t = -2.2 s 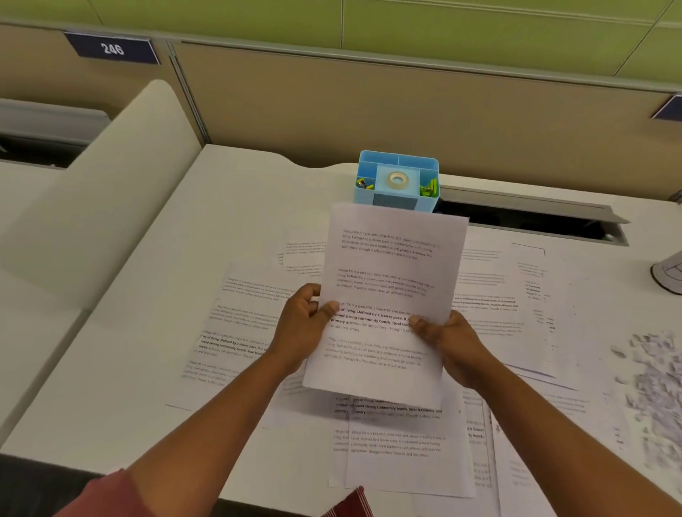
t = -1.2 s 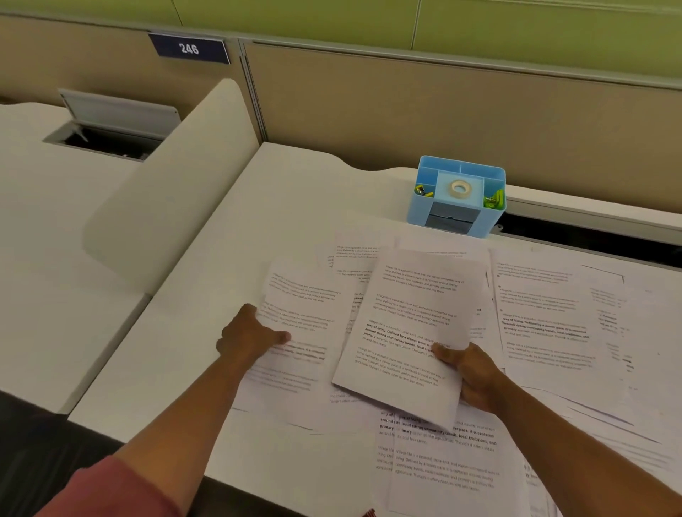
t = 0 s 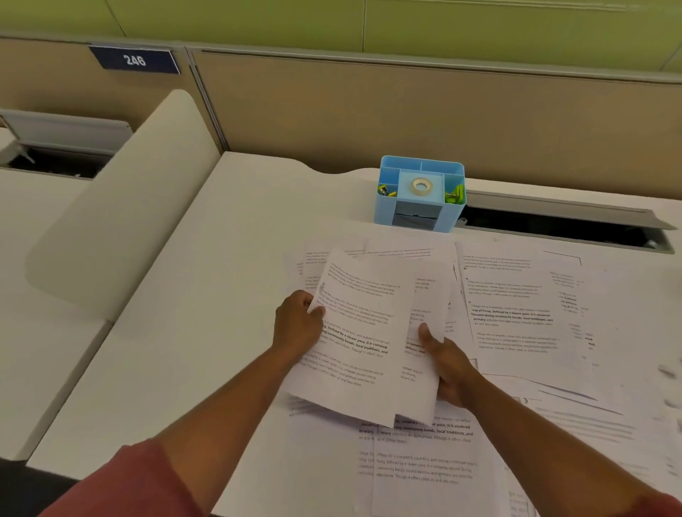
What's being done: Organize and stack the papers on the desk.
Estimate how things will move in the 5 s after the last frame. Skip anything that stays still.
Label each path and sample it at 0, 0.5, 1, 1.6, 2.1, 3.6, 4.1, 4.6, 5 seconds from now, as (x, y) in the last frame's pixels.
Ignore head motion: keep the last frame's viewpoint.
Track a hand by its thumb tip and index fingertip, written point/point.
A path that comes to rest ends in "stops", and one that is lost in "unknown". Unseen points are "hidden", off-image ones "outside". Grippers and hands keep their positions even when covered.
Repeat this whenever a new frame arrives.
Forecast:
stack of printed papers: (400, 341) (389, 339) (384, 335) (382, 334) (382, 334) (412, 346) (381, 358) (393, 310) (400, 320)
printed paper sheet: (354, 336) (385, 334) hidden hidden hidden hidden hidden hidden hidden
printed sheets with bold footer: (317, 275) (317, 275) (329, 284) (328, 291) (329, 288) (335, 338) (373, 365) hidden hidden
left hand: (319, 306)/(318, 305) (349, 306)/(345, 303) (329, 300)/(311, 288) (316, 299)/(315, 302) (318, 299)/(317, 299) (298, 294)/(301, 282) (335, 335)/(331, 314) (336, 320)/(340, 297) (345, 318)/(347, 290)
right hand: (417, 328)/(405, 331) (422, 321)/(404, 329) (408, 344)/(404, 336) (409, 341)/(405, 335) (408, 341)/(405, 335) (403, 345)/(400, 334) (431, 337)/(405, 337) (423, 343)/(418, 322) (429, 349)/(429, 315)

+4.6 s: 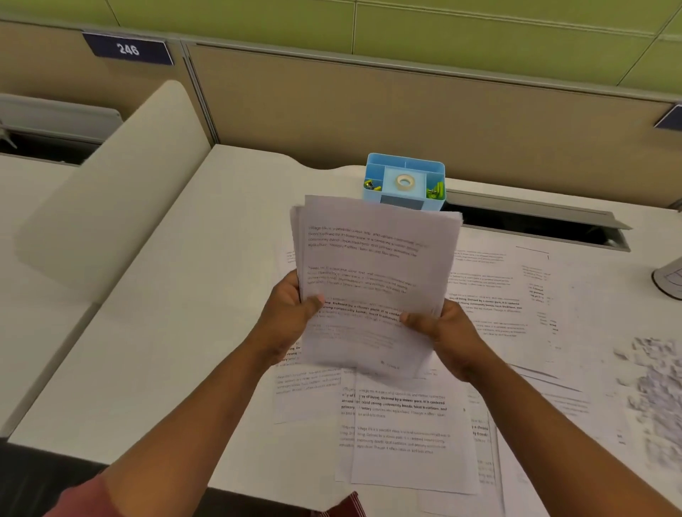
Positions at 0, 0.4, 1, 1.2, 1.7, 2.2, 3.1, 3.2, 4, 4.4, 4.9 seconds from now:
stack of printed papers: (375, 290) (382, 298) (397, 298) (410, 293) (440, 272) (478, 294) (456, 308) (457, 316) (450, 316) (476, 307) (482, 294)
left hand: (322, 298)/(326, 277) (331, 296)/(333, 269) (346, 300)/(355, 287) (360, 288)/(367, 274) (411, 299)/(410, 277) (383, 310)/(369, 289) (388, 325)/(389, 308) (392, 332)/(391, 315) (392, 336)/(383, 322) (401, 314)/(393, 303) (429, 319)/(416, 308)
right hand: (402, 320)/(398, 301) (408, 326)/(408, 294) (422, 328)/(419, 302) (455, 322)/(445, 299) (483, 334)/(484, 307) (543, 323)/(534, 305) (516, 337)/(513, 319) (513, 341)/(514, 320) (507, 334)/(499, 321) (535, 321)/(528, 305) (518, 333)/(522, 314)

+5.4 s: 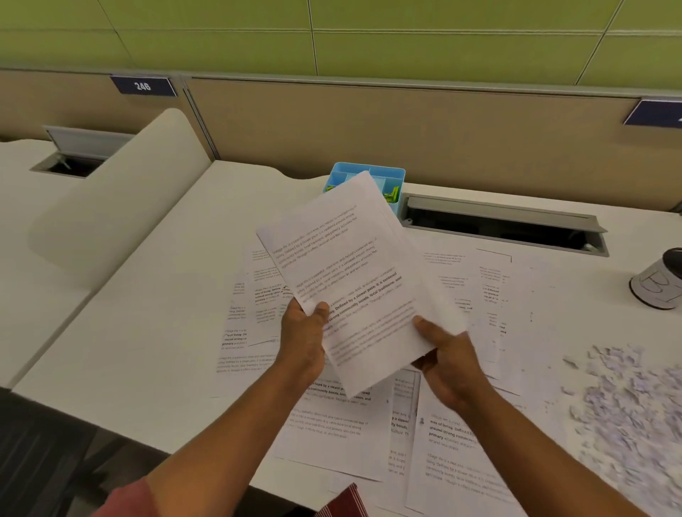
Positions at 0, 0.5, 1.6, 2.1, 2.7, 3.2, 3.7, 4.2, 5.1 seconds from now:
stack of printed papers: (360, 282) (353, 324) (348, 289) (355, 290) stops
bunch of printed sheets: (269, 293) (269, 293) (256, 249) (248, 248) (246, 249) (232, 275) (227, 279) (183, 236) (186, 206)
left hand: (327, 307)/(326, 288) (313, 323)/(318, 305) (282, 276)/(273, 272) (267, 284)/(266, 286) (267, 277)/(257, 276) (246, 301)/(247, 305) (253, 302)/(251, 307) (219, 254)/(216, 266) (240, 229)/(244, 214)
right hand: (413, 322)/(416, 305) (385, 335)/(382, 322) (370, 298)/(373, 292) (374, 301)/(377, 294) (376, 301)/(378, 294) (376, 301)/(377, 292) (376, 302)/(378, 293) (376, 302)/(376, 294) (348, 295)/(350, 284)

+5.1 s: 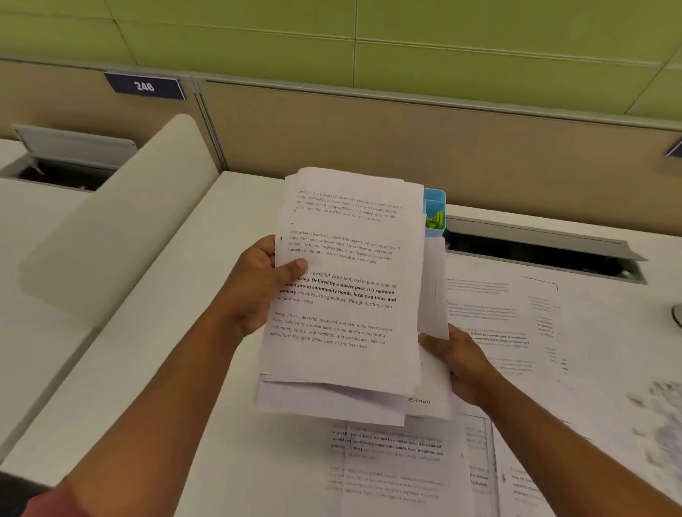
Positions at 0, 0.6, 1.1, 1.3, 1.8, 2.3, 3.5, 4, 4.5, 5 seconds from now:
stack of printed papers: (424, 330) (409, 353) (448, 310) (474, 319) (482, 351) (477, 339) (494, 337) (481, 346) (479, 354) (477, 359)
bunch of printed sheets: (343, 290) (387, 350) hidden hidden hidden hidden hidden hidden hidden hidden
left hand: (309, 272)/(307, 252) (354, 327)/(352, 314) (405, 317)/(398, 296) (425, 321)/(422, 299) (436, 344)/(440, 321) (425, 335)/(430, 324) (414, 343)/(413, 321) (402, 351)/(410, 333) (415, 362)/(413, 343) (411, 361)/(408, 349)
right hand: (419, 340)/(416, 326) (466, 341)/(438, 337) (493, 353)/(488, 331) (516, 354)/(515, 335) (514, 375)/(510, 351) (541, 363)/(527, 347) (560, 363)/(567, 342) (543, 376)/(546, 353) (538, 388)/(537, 362) (537, 388)/(535, 364)

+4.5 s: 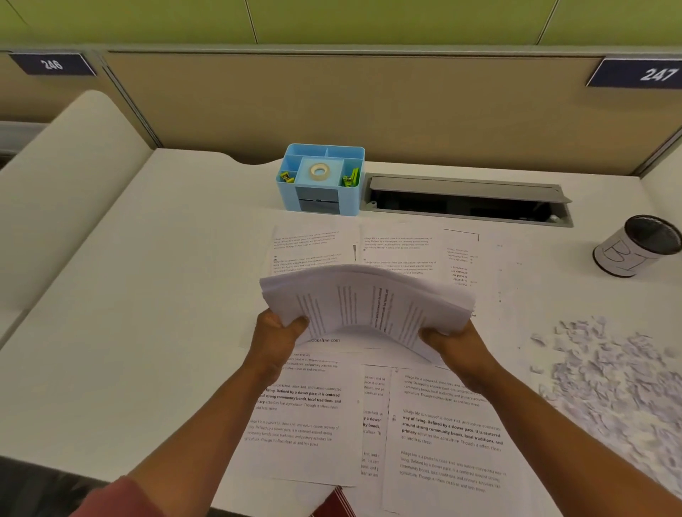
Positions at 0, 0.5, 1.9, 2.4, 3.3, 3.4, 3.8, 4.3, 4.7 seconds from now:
stack of printed papers: (365, 305) (363, 309) (388, 327) (380, 331) (369, 294) (371, 294) stops
bunch of printed sheets: (311, 250) (311, 250) (311, 250) (311, 250) (295, 277) (295, 276) (294, 275) (286, 277) (284, 278)
left hand: (306, 318)/(304, 300) (302, 317)/(300, 305) (336, 335)/(336, 323) (330, 345)/(334, 334) (283, 279)/(271, 278) (284, 276)/(275, 276) (281, 273)/(278, 280) (266, 276)/(269, 277) (266, 271)/(265, 273)
right hand: (419, 333)/(418, 308) (415, 333)/(415, 310) (423, 326)/(418, 316) (409, 337)/(407, 324) (389, 305)/(391, 294) stops

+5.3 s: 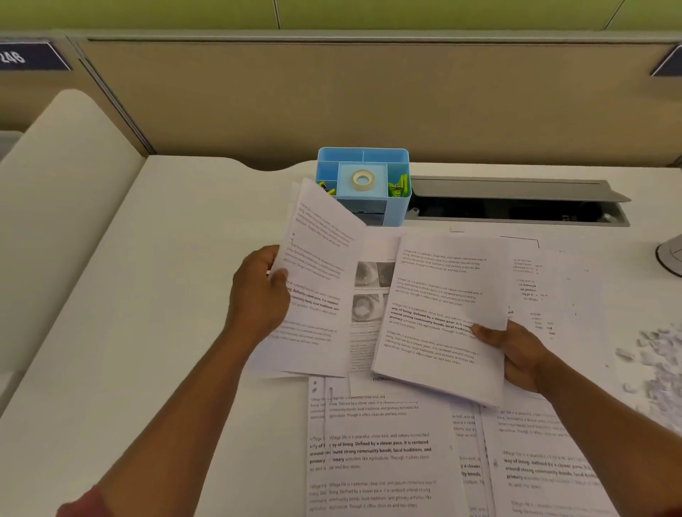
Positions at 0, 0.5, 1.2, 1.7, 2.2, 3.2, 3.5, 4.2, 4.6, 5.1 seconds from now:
stack of printed papers: (443, 316) (442, 319) (444, 335) (419, 347) (396, 305) (418, 338) (418, 328) (419, 335) (414, 331) (409, 345)
bunch of printed sheets: (311, 286) (329, 233) (399, 331) (412, 350) hidden hidden hidden hidden hidden hidden
left hand: (282, 267)/(287, 252) (279, 219)/(293, 209) (350, 308)/(353, 294) (370, 323)/(366, 301) (355, 306)/(351, 290) (342, 323)/(331, 309) (331, 318)/(332, 297) (336, 315)/(336, 294) (334, 316)/(329, 295) (335, 338)/(333, 322)
right hand: (472, 332)/(467, 316) (468, 333)/(462, 318) (452, 338)/(440, 317) (460, 356)/(444, 329) (489, 357)/(441, 331) (487, 354)/(479, 331) (477, 362)/(482, 333) (480, 370)/(483, 336) (474, 368)/(478, 338) (465, 384)/(467, 348)

